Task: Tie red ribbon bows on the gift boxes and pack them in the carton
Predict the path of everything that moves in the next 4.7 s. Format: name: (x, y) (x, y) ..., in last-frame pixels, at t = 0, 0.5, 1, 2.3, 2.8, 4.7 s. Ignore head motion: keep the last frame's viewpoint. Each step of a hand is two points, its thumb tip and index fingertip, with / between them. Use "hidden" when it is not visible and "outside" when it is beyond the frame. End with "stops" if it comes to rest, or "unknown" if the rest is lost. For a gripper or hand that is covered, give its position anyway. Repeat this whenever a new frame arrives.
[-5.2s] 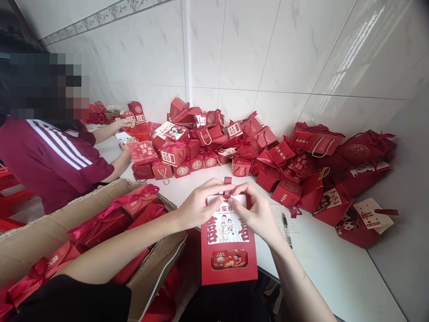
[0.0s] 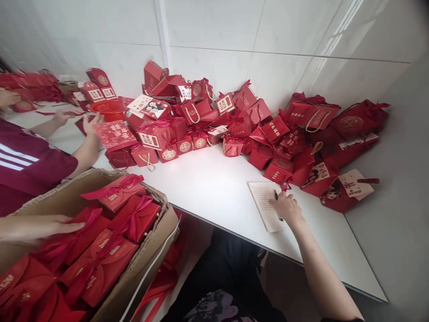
black pen: (277, 199) (297, 197) (309, 206) (303, 210) (285, 206) hidden
lined notepad: (267, 206) (267, 206) (268, 204) (276, 203) stops
right hand: (270, 196)/(274, 193) (291, 194)/(286, 195) (281, 195)/(287, 205) (288, 195)/(288, 195) (282, 175)/(277, 175) (286, 160)/(250, 171)

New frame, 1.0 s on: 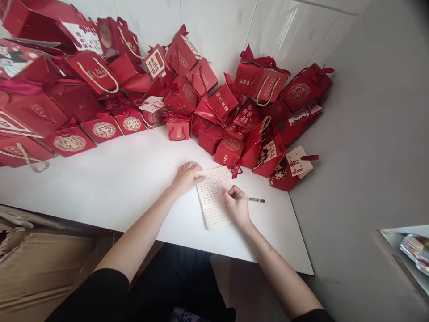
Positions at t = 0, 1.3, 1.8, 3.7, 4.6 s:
black pen: (249, 199) (244, 203) (218, 207) hidden (224, 212)
lined notepad: (217, 197) (216, 200) (211, 204) stops
left hand: (203, 177)/(202, 170) (200, 177)/(201, 171) (189, 172)/(194, 168) unknown
right hand: (223, 188)/(231, 198) (232, 186)/(234, 186) (222, 164)/(218, 163) (108, 154)/(106, 176) unknown

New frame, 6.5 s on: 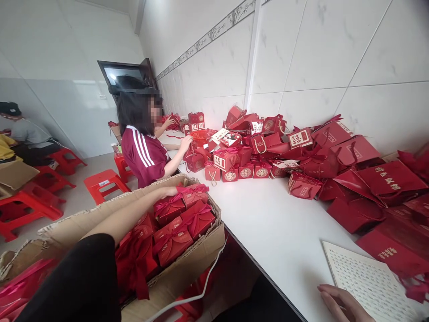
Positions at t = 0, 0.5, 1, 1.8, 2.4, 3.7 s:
black pen: outside outside (400, 320) outside outside (404, 305)
lined notepad: (372, 286) (372, 286) (372, 286) (366, 294) (367, 297) (381, 300)
red hexagonal gift box with ribbon bow: (392, 250) (392, 250) (392, 250) (392, 250) (392, 250) (391, 239)

